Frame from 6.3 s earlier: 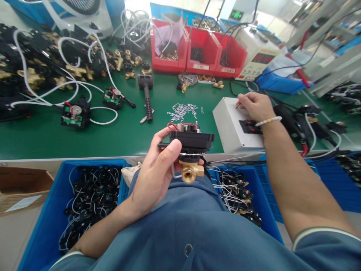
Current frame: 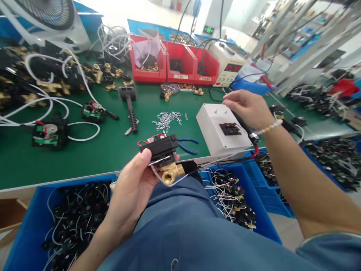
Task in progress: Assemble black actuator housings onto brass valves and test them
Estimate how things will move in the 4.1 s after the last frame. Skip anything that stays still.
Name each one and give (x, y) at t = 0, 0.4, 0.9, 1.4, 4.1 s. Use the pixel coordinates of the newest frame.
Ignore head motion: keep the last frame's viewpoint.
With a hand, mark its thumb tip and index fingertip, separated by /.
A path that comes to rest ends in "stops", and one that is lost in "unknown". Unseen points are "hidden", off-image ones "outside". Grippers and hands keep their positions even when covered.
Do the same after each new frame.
left hand: (150, 146)/(161, 142) (152, 146)/(165, 142) (148, 146)/(161, 140) (149, 144)/(162, 139) (121, 134)/(121, 134)
right hand: (223, 105)/(220, 101) (193, 177)/(186, 170) (194, 177)/(188, 174) (193, 177)/(188, 175) (250, 193)/(249, 195)

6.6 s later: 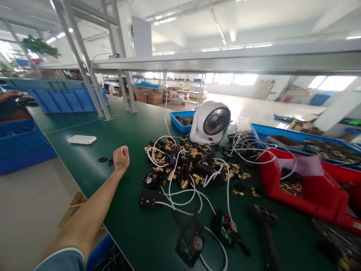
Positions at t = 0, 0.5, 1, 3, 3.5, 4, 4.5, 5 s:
bunch of black actuators with white cables: (172, 177) (172, 177) (177, 185) (186, 172) (159, 165) (143, 172) (145, 160) (145, 160)
black actuator housing with white cable: (225, 228) (225, 228) (225, 228) (219, 184) (229, 191) stops
left hand: (133, 146)/(130, 144) (184, 155)/(179, 153) (200, 191)/(192, 180) (188, 118)/(183, 122) (155, 118)/(150, 120) (146, 141)/(140, 136) (175, 138)/(170, 136) (182, 141)/(178, 141)

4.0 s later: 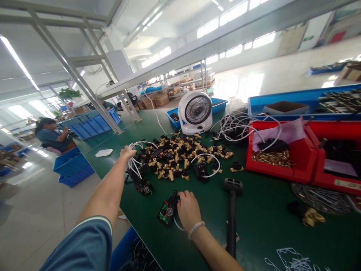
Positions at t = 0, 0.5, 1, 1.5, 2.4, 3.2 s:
bunch of black actuators with white cables: (138, 167) (143, 155) stops
pile of brass valves with black caps: (178, 157) (180, 156) (181, 159) (185, 159) (203, 175) (201, 176)
left hand: (137, 144)/(132, 142) (165, 136)/(161, 136) (173, 137)/(170, 137) (183, 143)/(180, 143) (193, 134)/(189, 132) (205, 144)/(204, 144)
right hand: (181, 201)/(177, 198) (181, 207)/(174, 201) (176, 207)/(173, 202) (176, 202)/(172, 198) (167, 208)/(164, 205) (168, 206)/(164, 205)

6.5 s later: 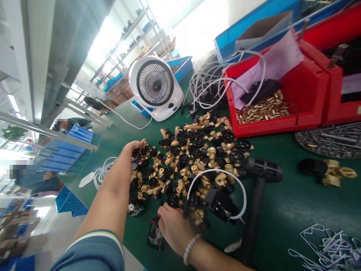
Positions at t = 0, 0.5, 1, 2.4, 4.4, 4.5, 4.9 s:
bunch of black actuators with white cables: (107, 173) (107, 173) (107, 173) (107, 173) hidden (114, 177) (112, 173)
black actuator housing with white cable: (220, 204) (220, 204) (220, 204) (221, 204) hidden (117, 169) hidden
left hand: (149, 143)/(146, 142) (148, 134)/(145, 133) (140, 147)/(137, 146) (194, 191)/(193, 191) unknown

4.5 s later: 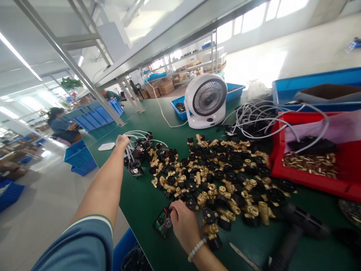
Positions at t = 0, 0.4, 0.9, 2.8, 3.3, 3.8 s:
open actuator housing with green circuit board: (164, 222) (164, 222) (164, 222) (164, 222) (162, 223) (163, 235)
small black actuator housing: (165, 154) (165, 154) (159, 136) (163, 137) stops
left hand: (136, 135)/(133, 134) (164, 146)/(162, 145) (161, 136)/(158, 132) unknown
right hand: (175, 209)/(169, 213) (175, 210)/(168, 213) (175, 210)/(168, 213) (175, 210)/(168, 212) (160, 215)/(162, 205) (160, 246)/(153, 231)

